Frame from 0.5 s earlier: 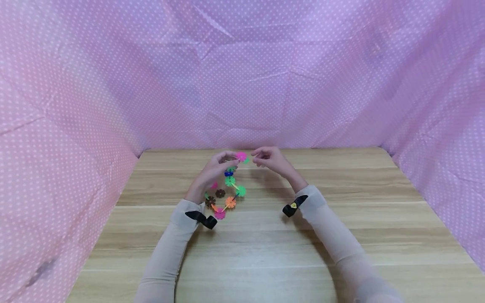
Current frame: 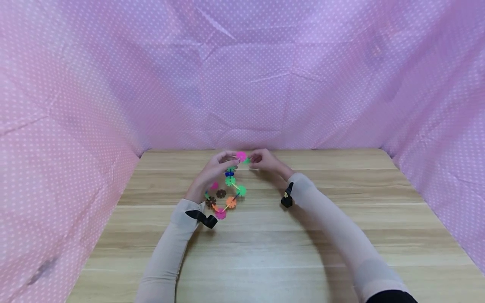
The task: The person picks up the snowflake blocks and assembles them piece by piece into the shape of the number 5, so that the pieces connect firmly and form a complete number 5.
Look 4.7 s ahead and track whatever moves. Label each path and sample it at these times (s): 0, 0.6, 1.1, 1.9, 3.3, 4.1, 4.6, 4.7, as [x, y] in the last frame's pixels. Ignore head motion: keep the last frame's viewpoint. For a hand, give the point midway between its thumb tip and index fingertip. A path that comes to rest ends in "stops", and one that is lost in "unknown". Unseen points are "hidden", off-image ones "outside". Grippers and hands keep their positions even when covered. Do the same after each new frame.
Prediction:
green snowflake block: [248, 161] [247, 161] [250, 166] [253, 174] [249, 161] stops
right hand: [247, 163] [244, 162] [247, 169] [252, 173] [248, 160] stops

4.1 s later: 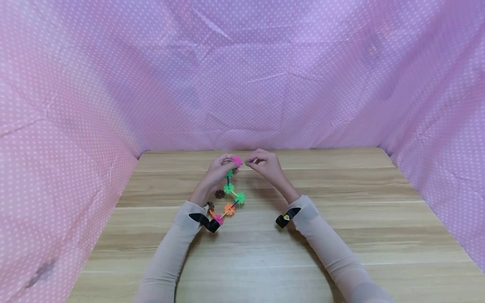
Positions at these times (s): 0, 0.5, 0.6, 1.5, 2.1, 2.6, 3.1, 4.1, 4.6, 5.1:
pink snowflake block: [237, 162] [238, 162] [238, 162] [235, 161] [227, 158] stops
green snowflake block: [246, 162] [245, 164] [245, 164] [242, 163] [233, 159] [231, 157] [232, 156] [233, 158] stops
dark blue snowflake block: [228, 174] [228, 174] [228, 174] [228, 174] [228, 174] [228, 174] [227, 173] [245, 163] [244, 155] [242, 157]
left hand: [236, 162] [237, 163] [237, 163] [235, 162] [226, 158] [223, 157] [224, 156] [228, 157] stops
right hand: [244, 162] [245, 162] [245, 162] [243, 162] [237, 169] [227, 173] [225, 175] [243, 162] [245, 154] [243, 156]

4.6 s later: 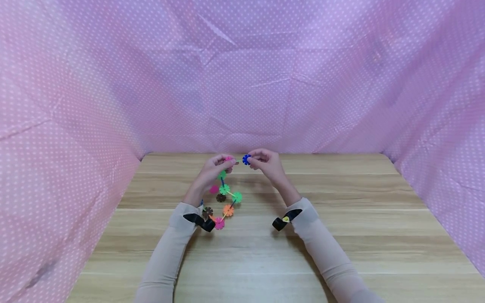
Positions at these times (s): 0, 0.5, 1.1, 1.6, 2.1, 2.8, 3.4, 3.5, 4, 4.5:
multicolored snowflake block chain: [224, 189] [225, 190] [225, 190] [226, 191] [224, 193] [215, 192] [208, 191] [206, 191] [206, 190] [214, 193]
pink snowflake block: [229, 160] [230, 160] [232, 161] [234, 162] [230, 163] [219, 166] [209, 169] [208, 168] [207, 167] [215, 168]
dark blue snowflake block: [247, 159] [245, 161] [246, 163] [247, 164] [243, 164] [230, 161] [222, 159] [220, 158] [220, 158] [226, 159]
brown snowflake block: [221, 198] [221, 198] [221, 198] [221, 198] [221, 198] [221, 198] [221, 198] [221, 198] [232, 202] [243, 195]
left hand: [233, 161] [234, 161] [235, 162] [238, 163] [236, 163] [223, 161] [214, 160] [213, 159] [212, 158] [220, 161]
right hand: [247, 158] [245, 160] [246, 162] [247, 162] [243, 162] [238, 175] [221, 198] [222, 201] [230, 203] [243, 194]

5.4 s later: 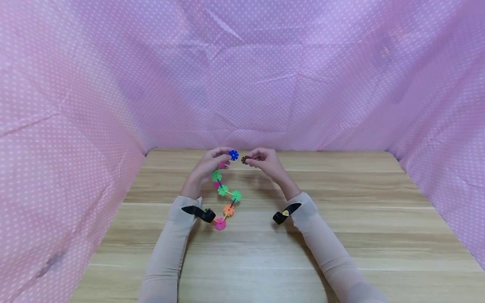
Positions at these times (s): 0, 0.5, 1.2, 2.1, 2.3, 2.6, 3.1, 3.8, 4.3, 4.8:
multicolored snowflake block chain: [223, 190] [228, 192] [230, 194] [231, 196] [232, 196] [232, 196] [230, 196] [225, 196] stops
pink snowflake block: [223, 165] [227, 166] [228, 168] [228, 169] [230, 169] [229, 169] [225, 170] [215, 171] stops
dark blue snowflake block: [233, 155] [237, 157] [238, 158] [239, 159] [239, 159] [239, 158] [235, 158] [225, 158] stops
brown snowflake block: [246, 159] [248, 158] [247, 159] [247, 160] [248, 160] [247, 159] [243, 160] [233, 160] stops
pink snowflake block: [217, 185] [217, 185] [217, 185] [217, 185] [217, 185] [217, 185] [217, 185] [217, 185] [217, 185] [231, 186]
right hand: [245, 160] [248, 159] [245, 160] [244, 161] [244, 160] [244, 160] [243, 158] [225, 181] [215, 186] [228, 187]

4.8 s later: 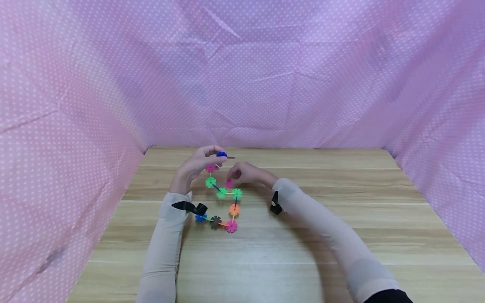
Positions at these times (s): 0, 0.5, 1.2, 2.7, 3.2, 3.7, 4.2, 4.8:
multicolored snowflake block chain: [222, 193] [224, 193] [228, 192] [235, 193] stops
pink snowflake block: [211, 167] [215, 169] [222, 167] [226, 168] stops
dark blue snowflake block: [222, 156] [225, 156] [229, 154] [233, 155] stops
brown snowflake block: [230, 157] [234, 159] [238, 156] [242, 156] stops
pink snowflake block: [230, 183] [248, 179] [252, 164] [251, 156] stops
left hand: [223, 157] [227, 158] [232, 155] [236, 155] [237, 157] stops
right hand: [227, 184] [246, 181] [251, 163] [248, 153] stops

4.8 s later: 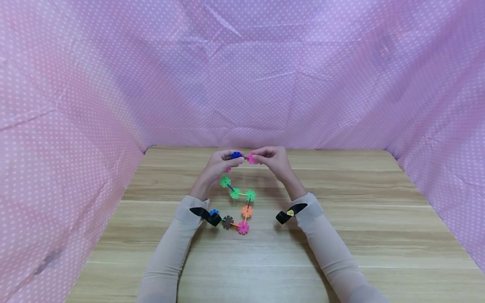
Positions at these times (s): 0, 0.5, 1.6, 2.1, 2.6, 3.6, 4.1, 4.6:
multicolored snowflake block chain: [236, 194] [236, 194] [246, 187] [256, 182] [261, 182] [256, 180] [261, 183] [261, 183]
pink snowflake block: [227, 169] [228, 169] [237, 160] [248, 156] [255, 156] [277, 164] [284, 177] [285, 178]
green snowflake block: hidden hidden [242, 156] [253, 152] [260, 152] [283, 167] [289, 182] [290, 183]
dark blue snowflake block: [236, 156] [236, 156] [248, 150] [259, 147] [267, 147] [290, 171] [294, 186] [294, 188]
brown snowflake block: [245, 158] [245, 157] [255, 151] [266, 147] [274, 148] [292, 178] [294, 193] [296, 194]
pink snowflake block: [252, 159] [252, 158] [262, 151] [274, 148] [281, 148] [294, 184] [295, 200] [296, 201]
left hand: [241, 157] [241, 158] [240, 161] [238, 189] [235, 200] [235, 163] [244, 162] [241, 163]
right hand: [250, 155] [250, 155] [261, 147] [272, 143] [280, 145] [295, 184] [297, 200] [300, 194]

